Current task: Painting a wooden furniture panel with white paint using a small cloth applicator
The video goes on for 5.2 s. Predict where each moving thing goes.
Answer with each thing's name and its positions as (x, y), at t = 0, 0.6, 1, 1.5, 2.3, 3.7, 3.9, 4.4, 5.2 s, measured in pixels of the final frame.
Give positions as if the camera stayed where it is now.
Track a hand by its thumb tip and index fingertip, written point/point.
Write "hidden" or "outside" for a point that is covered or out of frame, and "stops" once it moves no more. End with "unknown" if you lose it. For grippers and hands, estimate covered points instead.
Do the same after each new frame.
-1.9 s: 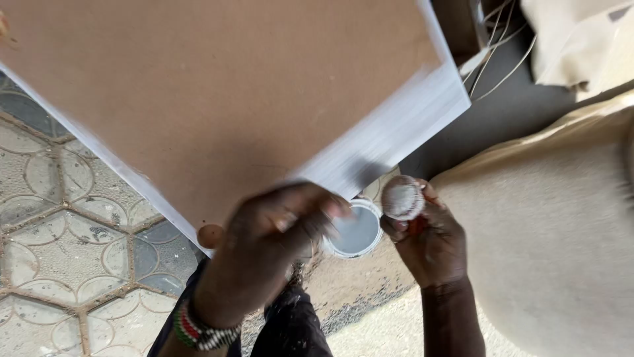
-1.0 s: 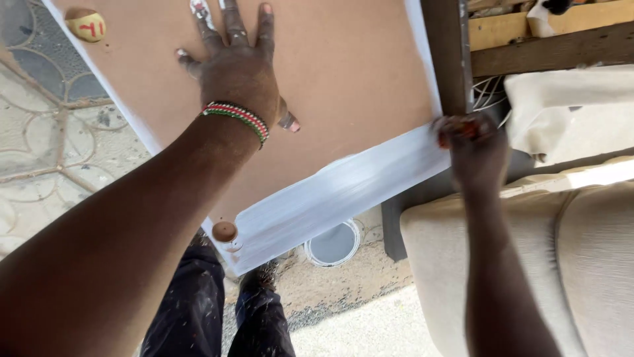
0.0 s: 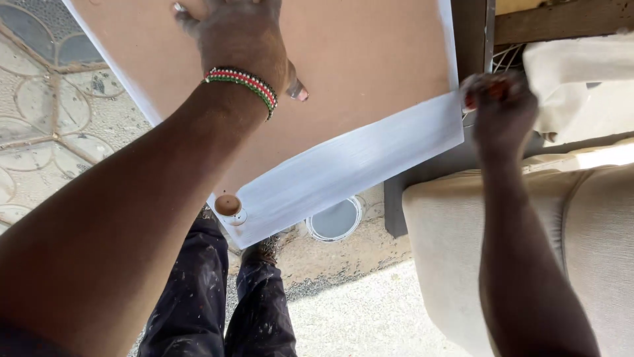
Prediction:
small round paint applicator with orange handle: (487, 92) (433, 106) (426, 108) (310, 152) (329, 253) (327, 214) (332, 220) (369, 194) (457, 62)
left hand: (302, 101)/outside (307, 102)/outside (313, 100)/outside (312, 103)/outside (316, 226)/(324, 212) (320, 230)/(317, 221) (317, 230)/(317, 226) (304, 258)/(313, 270) (278, 48)/(252, 71)
right hand: (479, 87)/(476, 99) (426, 119)/(418, 116) (424, 111)/(419, 110) (312, 149)/(306, 146) (332, 251)/(325, 257) (334, 217)/(332, 211) (340, 217)/(337, 214) (385, 200)/(373, 193) (446, 65)/(451, 55)

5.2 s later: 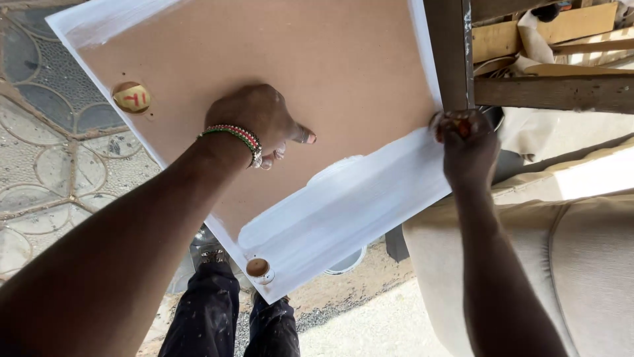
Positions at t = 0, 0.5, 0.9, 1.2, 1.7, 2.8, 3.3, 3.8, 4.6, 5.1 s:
small round paint applicator with orange handle: (451, 127) (389, 169) (220, 254) (451, 115) (471, 101) (270, 287) (282, 297) (296, 316) (338, 236) (332, 242)
left hand: (306, 138)/(282, 156) (300, 131)/(296, 140) (319, 138)/(289, 144) (320, 135)/(289, 138) (321, 135)/(285, 146) (312, 127)/(283, 136) (310, 130)/(280, 141) (318, 144)/(286, 150) (342, 281)/(330, 264) (332, 271)/(327, 261)
right hand: (441, 130)/(445, 121) (381, 170)/(381, 179) (226, 276)/(219, 255) (452, 100)/(451, 117) (469, 111)/(459, 117) (270, 282)/(269, 285) (280, 293)/(276, 287) (292, 314)/(288, 309) (337, 238)/(331, 236) (341, 242)/(337, 240)

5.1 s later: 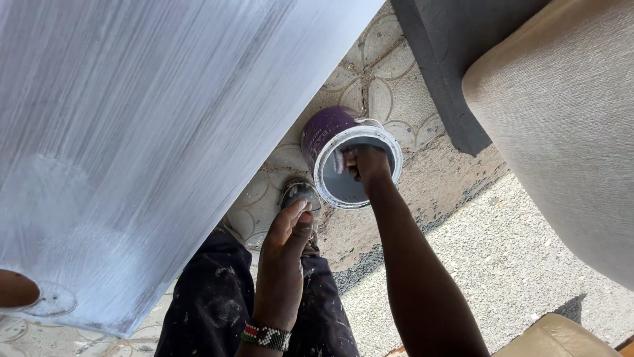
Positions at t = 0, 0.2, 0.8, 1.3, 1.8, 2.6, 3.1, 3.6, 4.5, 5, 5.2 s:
small round paint applicator with orange handle: (343, 162) (343, 169) (337, 178) (304, 139) outside (138, 296) (211, 232) hidden (346, 165) (343, 153) (341, 155)
left hand: (306, 218)/(308, 200) (287, 211)/(298, 194) (237, 217)/(261, 188) (176, 208)/(198, 171) (203, 211)/(219, 184) (142, 221)/(179, 195) (119, 244)/(152, 229) (146, 229)/(170, 184) (318, 229)/(318, 196) (306, 230)/(306, 198) (303, 228)/(305, 195)
right hand: (357, 156)/(349, 156) (358, 171)/(352, 161) (347, 172)/(353, 176) (343, 139)/(311, 98) outside/(52, 354) (109, 266)/(109, 268) (204, 259)/(183, 230) unknown

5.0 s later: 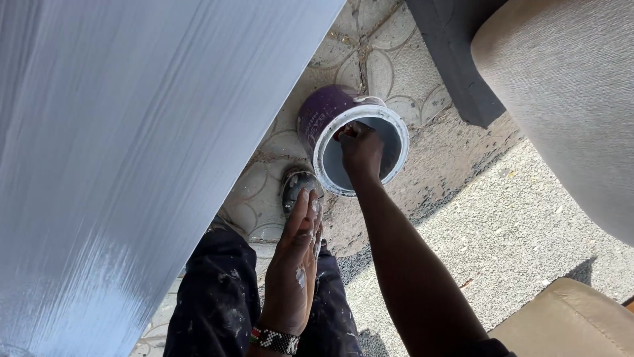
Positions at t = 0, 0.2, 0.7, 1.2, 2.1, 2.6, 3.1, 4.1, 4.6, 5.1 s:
small round paint applicator with orange handle: (343, 134) (341, 137) (334, 160) (336, 162) hidden hidden hidden hidden outside hidden
left hand: (308, 228)/(305, 190) (303, 226)/(303, 188) (295, 221)/(303, 189) (289, 221)/(303, 191) unknown
right hand: (341, 137)/(337, 138) (341, 143)/(335, 144) (343, 160)/(340, 147) (347, 154)/(352, 156) unknown

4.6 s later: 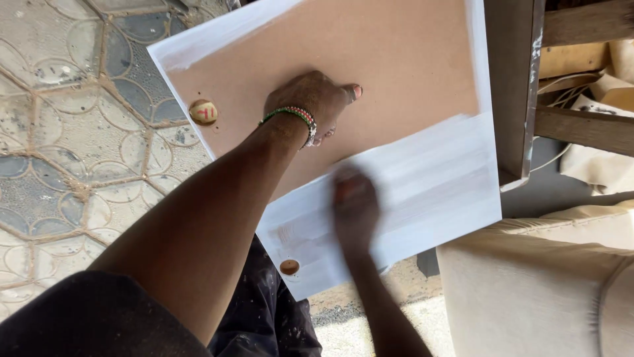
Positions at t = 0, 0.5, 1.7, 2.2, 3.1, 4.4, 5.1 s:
small round paint applicator with orange handle: (345, 184) (515, 97) (414, 129) (388, 192) (364, 246) (355, 258) (444, 230)
left hand: (361, 90)/(334, 131) (350, 94)/(350, 115) (367, 86)/(325, 132) (358, 87)/(322, 128) (364, 276)/(355, 264) (345, 263)/(342, 252) (375, 312)/(366, 320)
right hand: (345, 187)/(345, 188) (511, 97)/(515, 104) (407, 141)/(415, 141) (203, 250)/(202, 256) (363, 248)/(363, 249) (359, 254)/(363, 260) (459, 235)/(451, 218)

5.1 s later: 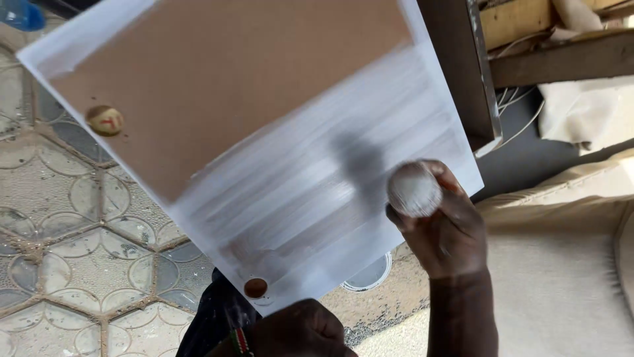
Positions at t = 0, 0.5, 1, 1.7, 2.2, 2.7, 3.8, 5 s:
small round paint applicator with orange handle: (416, 189) (340, 61) (440, 23) (447, 10) (318, 119) (106, 210) (353, 17) (203, 270)
left hand: (365, 313)/(358, 327) (182, 39)/(176, 85) (243, 29)/(206, 71) outside/(189, 61) outside/(171, 39) (209, 7)/(187, 51) (202, 0)/(175, 54) (194, 53)/(201, 37)
right hand: (433, 189)/(422, 174) (327, 67)/(334, 61) (423, 23)/(422, 17) (448, 12)/(441, 6) (321, 124)/(315, 117) (100, 228)/(97, 210) (356, 24)/(343, 24) (190, 265)/(199, 251)

